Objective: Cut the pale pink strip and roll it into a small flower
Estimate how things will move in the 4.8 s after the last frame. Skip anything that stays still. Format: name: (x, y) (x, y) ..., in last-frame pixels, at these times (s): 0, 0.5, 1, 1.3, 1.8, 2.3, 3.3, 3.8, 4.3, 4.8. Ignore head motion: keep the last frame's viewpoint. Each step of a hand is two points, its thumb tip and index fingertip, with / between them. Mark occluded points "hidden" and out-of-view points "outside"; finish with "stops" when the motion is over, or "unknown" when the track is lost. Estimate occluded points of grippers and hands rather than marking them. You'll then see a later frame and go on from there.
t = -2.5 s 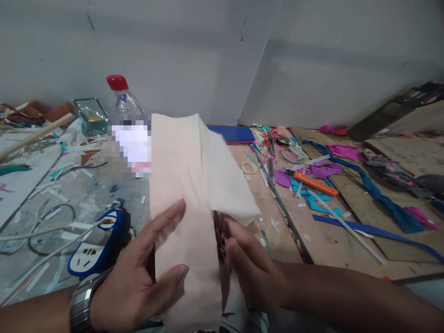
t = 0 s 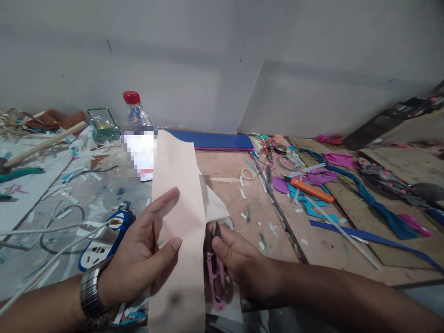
pink thread snips: (215, 264) (215, 254) (207, 254) (208, 250) (209, 259) (209, 260) (209, 259) (209, 250) stops
folded pale pink crepe paper: (178, 233) (182, 235) (178, 235) (177, 236) (177, 237) (177, 237) (177, 237) (176, 231) (174, 226) (171, 228)
thin pale pink paper strip: (216, 208) (218, 209) (218, 210) (217, 209) (219, 212) (218, 212) (217, 211) (217, 211) (218, 211) (225, 213)
right hand: (208, 239)/(194, 246) (204, 272)/(200, 257) (209, 281)/(198, 252) (211, 254)/(198, 245) (213, 265)/(199, 257) (210, 263)/(196, 252) (207, 263)/(196, 252) (209, 252)/(198, 246) (199, 264)/(197, 251) (203, 265)/(201, 252)

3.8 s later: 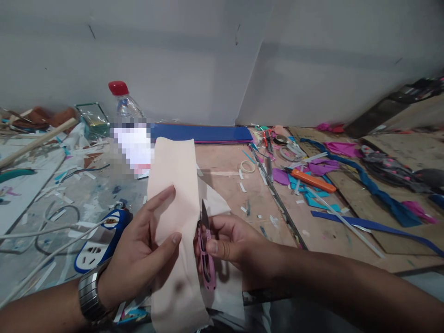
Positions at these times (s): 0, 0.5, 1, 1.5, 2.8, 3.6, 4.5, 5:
folded pale pink crepe paper: (171, 229) (169, 224) (164, 227) (166, 236) (172, 238) stops
thin pale pink paper strip: (215, 206) (215, 206) (222, 208) (221, 195) (213, 198) stops
right hand: (206, 250)/(195, 244) (195, 263)/(194, 248) (200, 264)/(199, 249) (200, 278)/(202, 262) (201, 257)/(208, 261) (206, 255)/(208, 261) (203, 243)/(208, 254) (204, 246)/(207, 253)

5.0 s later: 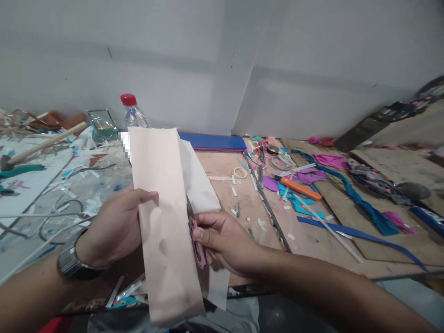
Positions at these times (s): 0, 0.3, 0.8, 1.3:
left hand: (165, 195)/(166, 188) (166, 197)/(170, 188) (167, 198)/(174, 190) (170, 200)/(175, 190)

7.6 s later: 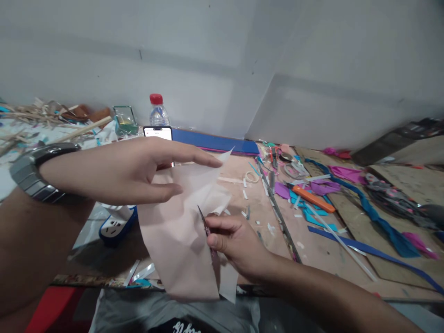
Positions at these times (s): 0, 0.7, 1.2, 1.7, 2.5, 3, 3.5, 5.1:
pink thread snips: (207, 231) (209, 230) (209, 228) (211, 226) (213, 225) stops
folded pale pink crepe paper: (179, 231) (178, 232) (177, 233) (183, 244) (184, 245) (186, 245) (187, 249) (186, 250)
thin pale pink paper strip: (217, 197) (220, 193) (221, 190) (225, 192) stops
right hand: (206, 241)/(197, 238) (206, 238)/(200, 241) (208, 240)/(198, 234) (211, 236)/(199, 235) (210, 234)/(199, 230) (213, 234)/(203, 233) (214, 233)/(202, 225) (215, 226)/(205, 217)

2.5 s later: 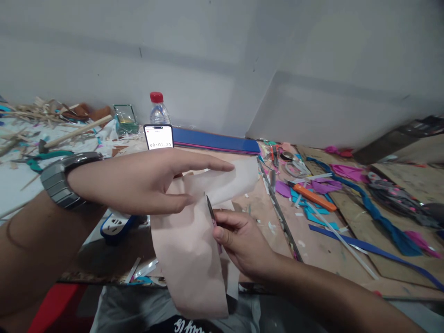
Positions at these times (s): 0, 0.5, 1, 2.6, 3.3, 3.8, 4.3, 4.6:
pink thread snips: (214, 223) (213, 221) (217, 222) (215, 220) (292, 114) (364, 14) (205, 148) (208, 162)
folded pale pink crepe paper: (186, 242) (187, 243) (189, 247) (188, 247) (334, 164) (336, 3) (218, 142) (219, 143)
thin pale pink paper strip: (228, 191) (226, 193) (227, 195) (227, 192) (228, 167) (203, 201) (193, 198) (207, 204)
left hand: (185, 192)/(236, 168) (186, 194)/(239, 169) (190, 199)/(240, 175) (194, 197)/(244, 167) (170, 140)/(176, 105) (131, 211)/(144, 186) (142, 183)/(157, 188) (158, 193)/(165, 203)
right hand: (211, 232)/(200, 228) (215, 232)/(204, 231) (216, 231)/(203, 223) (216, 223)/(206, 215) (307, 187)/(283, 164) (332, 11)/(325, 37) (197, 154)/(202, 146) (205, 166)/(205, 160)

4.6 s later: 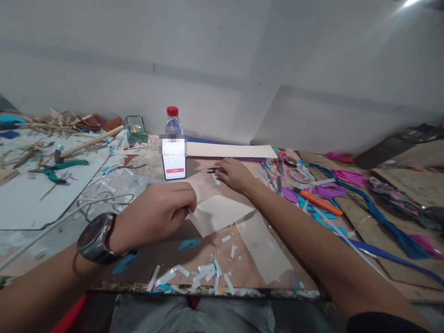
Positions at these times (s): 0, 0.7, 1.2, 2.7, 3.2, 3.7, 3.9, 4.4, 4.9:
thin pale pink paper strip: (228, 213) (215, 212) (228, 216) (231, 228) (227, 239) (221, 246) (233, 224) (244, 219) (248, 207)
left hand: (180, 202)/(189, 212) (151, 205)/(147, 206) (172, 242)/(180, 253) unknown
right hand: (214, 174)/(214, 168) (263, 215)/(247, 206) (254, 204)/(249, 194) (246, 207)/(237, 199) (242, 204)/(236, 203) (243, 209)/(244, 211) (249, 212)/(252, 217) (257, 216)/(254, 215) (270, 206)/(257, 201)

